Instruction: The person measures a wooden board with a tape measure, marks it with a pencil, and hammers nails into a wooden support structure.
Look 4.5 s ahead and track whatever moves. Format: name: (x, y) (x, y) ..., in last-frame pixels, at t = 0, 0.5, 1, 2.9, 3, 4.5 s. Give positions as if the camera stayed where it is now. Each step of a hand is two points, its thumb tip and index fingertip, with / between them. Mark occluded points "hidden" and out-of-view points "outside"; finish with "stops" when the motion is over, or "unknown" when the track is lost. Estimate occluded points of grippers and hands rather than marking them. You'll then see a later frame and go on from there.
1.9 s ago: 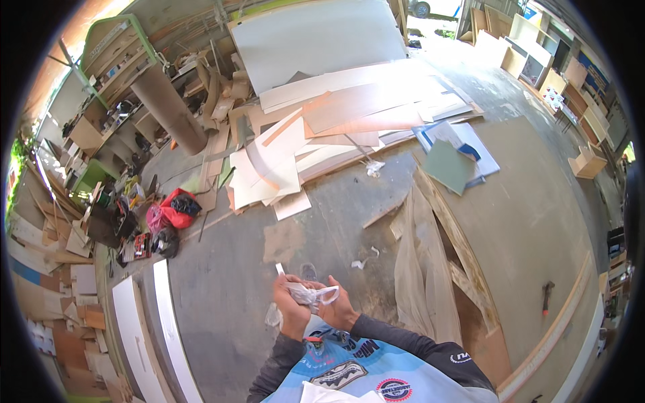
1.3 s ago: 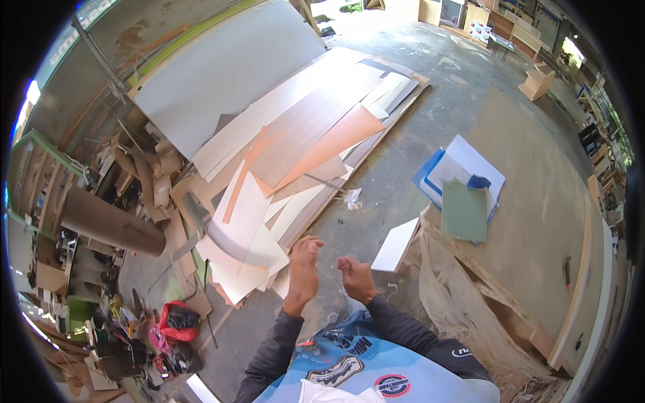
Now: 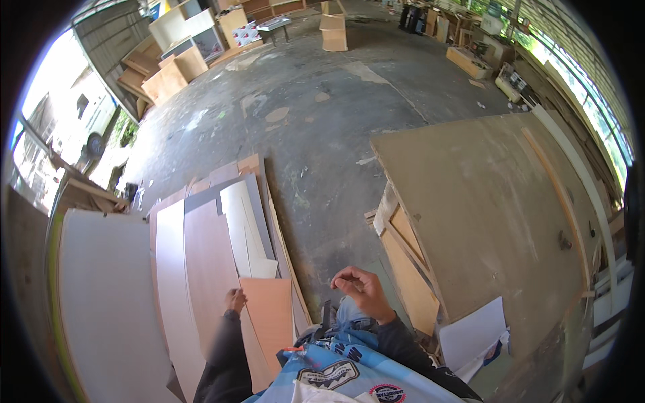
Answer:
left hand: (240, 288)/(243, 291) (275, 172)/(275, 178) (261, 197)/(260, 202) (500, 91)/(499, 94) (503, 92)/(502, 95) (514, 111)/(518, 113)
right hand: (339, 284)/(337, 284) (326, 54)/(313, 60) (336, 15)/(330, 16) (525, 125)/(526, 128) (527, 126)/(528, 129) (548, 151)/(550, 156)

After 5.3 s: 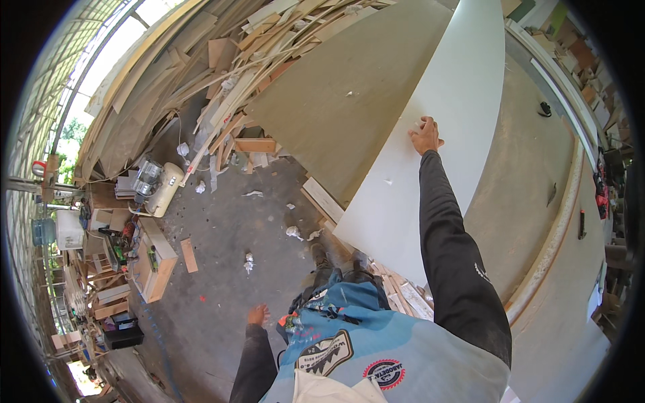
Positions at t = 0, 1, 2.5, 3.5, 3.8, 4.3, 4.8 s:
triangular piece of white film: hidden (361, 207) (326, 242) (231, 240) stops
left hand: (264, 305)/(265, 304) (304, 263)/(293, 239) (302, 262)/(308, 254) (284, 274)/(279, 268) (283, 282)/(279, 276) (285, 291)/(282, 286) (294, 266)/(290, 259)
right hand: (409, 131)/(417, 122) (347, 243)/(345, 240) (345, 232)/(343, 231) (402, 128)/(406, 118) (404, 129)/(405, 119) (409, 126)/(411, 122) (358, 191)/(359, 186)

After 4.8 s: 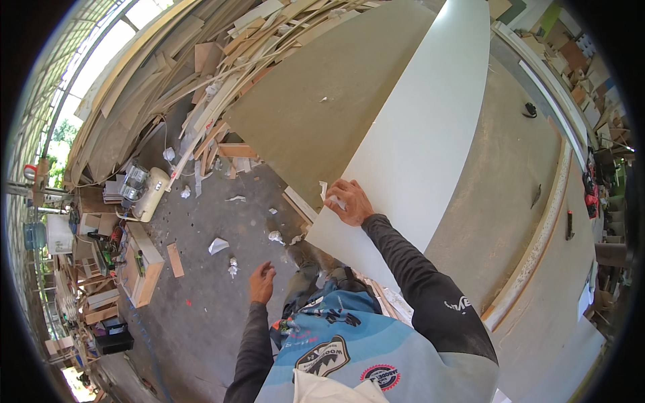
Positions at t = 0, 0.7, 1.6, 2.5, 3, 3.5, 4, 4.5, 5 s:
narrow strip of white film: hidden (383, 127) (372, 175) (308, 223) hidden hidden hidden hidden hidden
left hand: (274, 269)/(270, 262) (330, 222)/(331, 195) (333, 203)/(339, 172) (229, 196)/(233, 196) (328, 195)/(335, 175) (271, 245)/(280, 238) (297, 210)/(301, 209) (299, 198)/(305, 200) (292, 187)/(296, 191)
right hand: (336, 195)/(337, 190) (380, 135)/(383, 127) (362, 190)/(362, 189) (352, 179)/(372, 160) (320, 231)/(320, 228) (348, 220)/(374, 209) (347, 343)/(350, 342) (323, 374)/(320, 371) (335, 387)/(331, 384)

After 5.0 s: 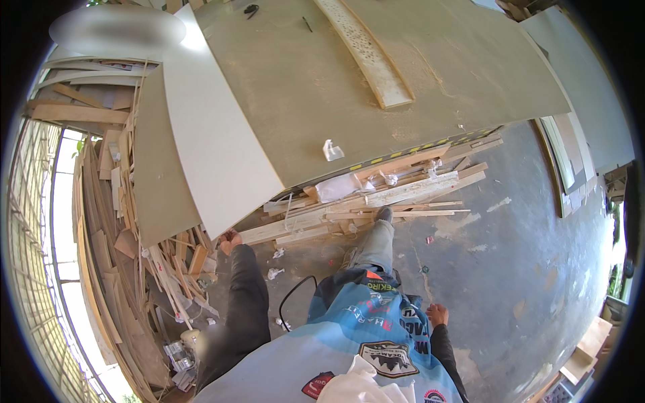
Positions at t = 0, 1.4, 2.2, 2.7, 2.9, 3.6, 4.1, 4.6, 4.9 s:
left hand: (221, 234)/(223, 232) (508, 174)/(504, 174) (562, 93)/(560, 96) (540, 58)/(539, 61) (524, 41)/(524, 43) outside outside outside outside
right hand: (434, 305)/(430, 308) (530, 248)/(527, 249) (566, 200)/(566, 201) (564, 108)/(563, 109) (546, 84)/(544, 87) (518, 33)/(518, 35) outside outside outside

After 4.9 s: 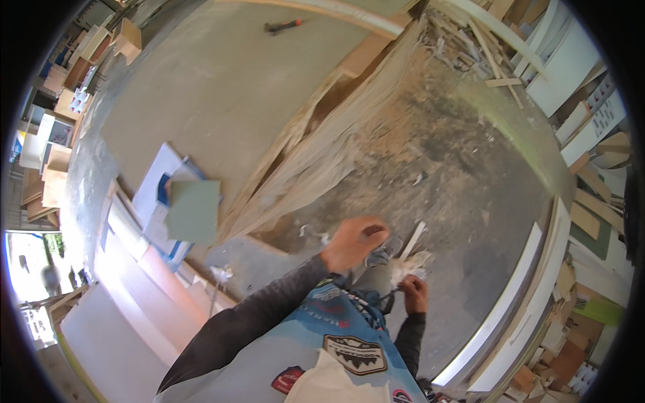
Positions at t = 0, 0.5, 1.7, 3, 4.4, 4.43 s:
tape measure with yellow blade: outside outside (359, 3) (482, 25) outside outside
dark pencil: (401, 289) (459, 174) (492, 91) hidden outside outside
left hand: (383, 235)/(383, 231) (393, 105)/(394, 109) (356, 14)/(343, 13) outside outside outside
right hand: (406, 281)/(404, 285) (462, 164)/(455, 168) (490, 85)/(488, 87) (486, 39)/(482, 36) outside outside

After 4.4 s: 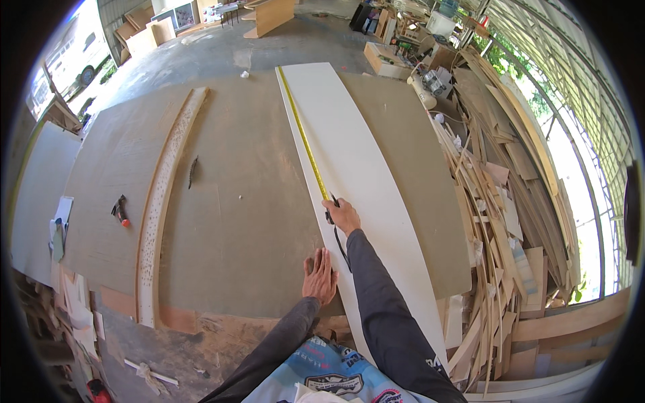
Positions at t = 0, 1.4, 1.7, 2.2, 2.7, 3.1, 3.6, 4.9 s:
tape measure with yellow blade: (331, 214) outside outside outside outside outside hidden outside
dark pencil: (335, 200) hidden hidden hidden outside outside outside (380, 360)
left hand: (336, 273)/(326, 252) outside outside outside outside outside outside outside
right hand: (325, 202)/(332, 212) outside outside outside outside outside outside (373, 368)/(375, 373)

